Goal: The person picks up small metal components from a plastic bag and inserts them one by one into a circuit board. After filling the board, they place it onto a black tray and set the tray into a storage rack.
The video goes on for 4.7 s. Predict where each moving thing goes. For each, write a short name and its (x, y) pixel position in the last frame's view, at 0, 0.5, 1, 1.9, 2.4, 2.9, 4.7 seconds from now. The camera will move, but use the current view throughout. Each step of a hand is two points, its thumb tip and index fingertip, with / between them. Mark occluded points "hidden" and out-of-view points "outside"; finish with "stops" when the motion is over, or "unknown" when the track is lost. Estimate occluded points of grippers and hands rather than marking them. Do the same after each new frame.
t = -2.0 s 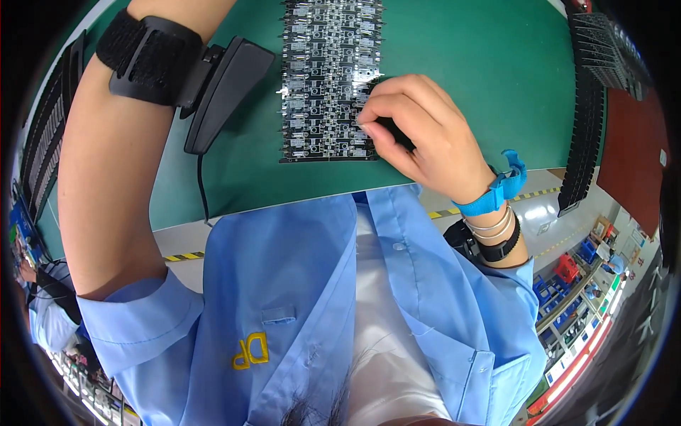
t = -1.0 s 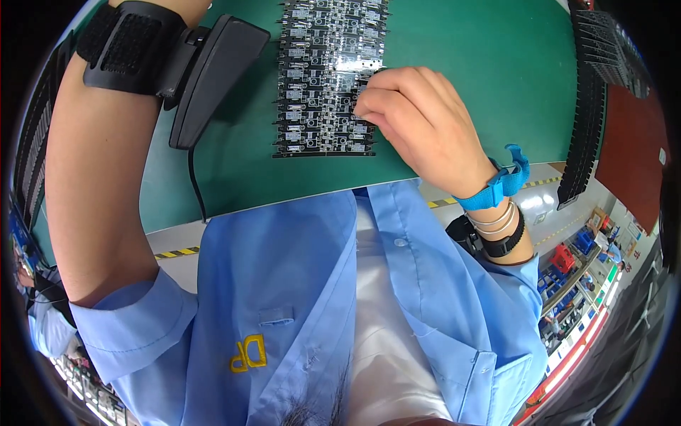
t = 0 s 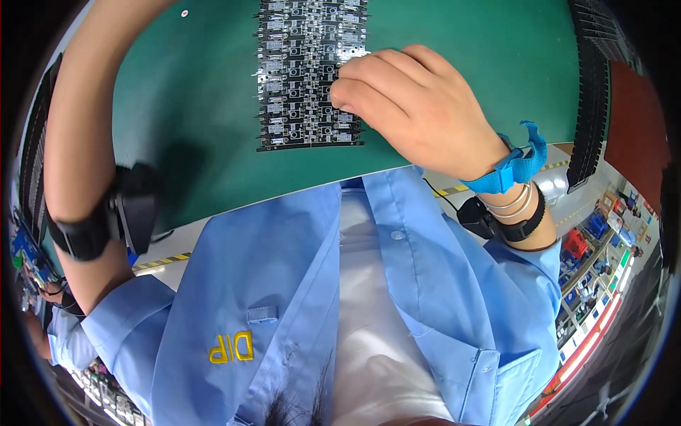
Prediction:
left hand: outside (235, 117)/(243, 97) (275, 151)/(276, 142) (267, 168)/(276, 166) (248, 161)/(255, 158) (289, 158)/(289, 149) (283, 147)/(283, 140)
right hand: (361, 112)/(343, 96) (376, 115)/(343, 97) (404, 62)/(371, 40) outside outside (396, 108)/(395, 91) (378, 158)/(391, 148)

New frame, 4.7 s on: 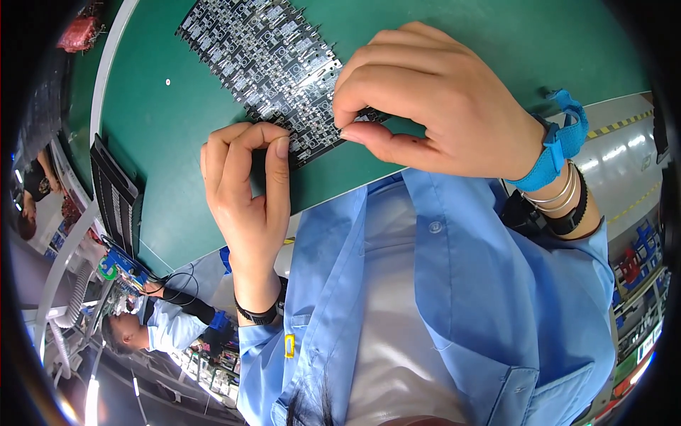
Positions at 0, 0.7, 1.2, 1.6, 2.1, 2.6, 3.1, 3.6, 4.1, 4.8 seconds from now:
small metal pin: hidden hidden hidden hidden hidden (338, 161) (362, 109) (361, 106) (360, 103) hidden
left hand: (279, 142)/(276, 136) (278, 145)/(276, 136) (285, 148)/(275, 142) (279, 159)/(277, 145) (312, 181)/(292, 157) (326, 182)/(313, 164) (309, 182)/(299, 172) (324, 197)/(316, 179) (325, 198)/(320, 179) (309, 183)/(295, 181)
right hand: (357, 130)/(355, 117) (355, 133)/(356, 119) (362, 140)/(359, 119) (363, 135)/(365, 124) (367, 177)/(353, 168) (358, 164)/(343, 150) (387, 96)/(366, 96) (377, 90)/(346, 92) (380, 89)/(346, 90) (380, 103)/(341, 100)

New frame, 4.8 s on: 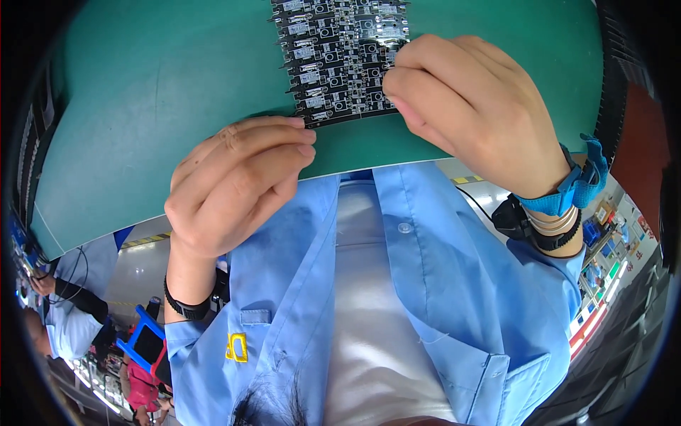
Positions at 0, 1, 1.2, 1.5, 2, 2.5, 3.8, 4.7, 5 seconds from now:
black circuit board panel: (340, 30) (340, 30) (340, 30) (340, 30) (340, 30) (340, 30) outside hidden hidden
left hand: (299, 159)/(302, 148) (294, 117)/(301, 102) (296, 115)/(307, 100) (288, 118)/(298, 103) (289, 114)/(296, 105) (289, 114)/(296, 103) (277, 132)/(272, 102) (66, 189)/(74, 155) (39, 195)/(40, 176)
right hand: (420, 103)/(401, 83) (421, 84)/(432, 81) (434, 83)/(444, 77) (442, 75)/(451, 70) (454, 78)/(456, 67) (464, 82)/(464, 70) (422, 130)/(419, 109) (461, 136)/(473, 110) (484, 95)/(489, 81)

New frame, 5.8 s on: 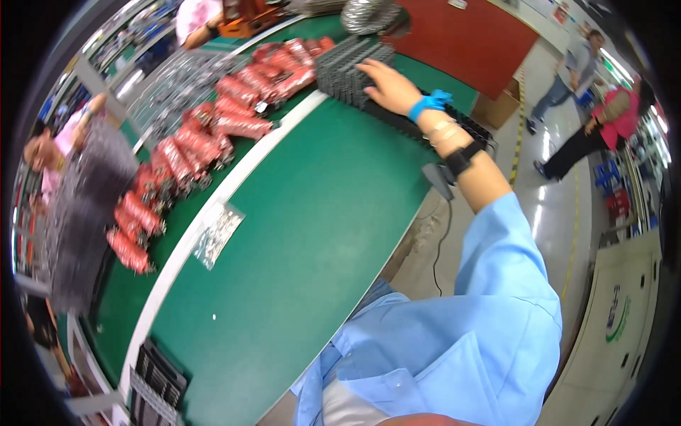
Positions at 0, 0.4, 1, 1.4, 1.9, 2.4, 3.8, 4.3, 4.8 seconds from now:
black circuit board panel: hidden hidden (361, 82) (363, 82) (362, 70) (359, 58) (286, 302) stops
left hand: outside (164, 420)/(159, 423) (214, 265)/(208, 251) (214, 245)/(211, 237) (208, 246)/(206, 244) (202, 245)/(202, 241) (208, 235)/(205, 232) stops
right hand: (366, 89)/(357, 67) (369, 85)/(361, 68) (373, 72)/(370, 66) (372, 73)/(367, 69) (376, 70)/(373, 68) (360, 81)/(352, 73) (238, 228)/(233, 221) (220, 236)/(219, 230) (223, 232)/(223, 228)

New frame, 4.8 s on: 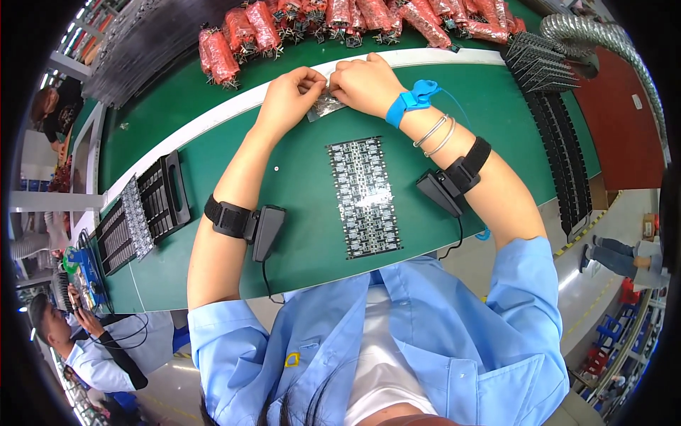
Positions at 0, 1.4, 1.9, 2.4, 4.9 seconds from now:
left hand: (322, 85)/(320, 83) (332, 147)/(329, 142) (335, 148)/(333, 144) (329, 151)/(329, 145) unknown
right hand: (339, 92)/(341, 89) (334, 84)/(341, 83) (370, 146)/(373, 143) (372, 145)/(373, 143) unknown

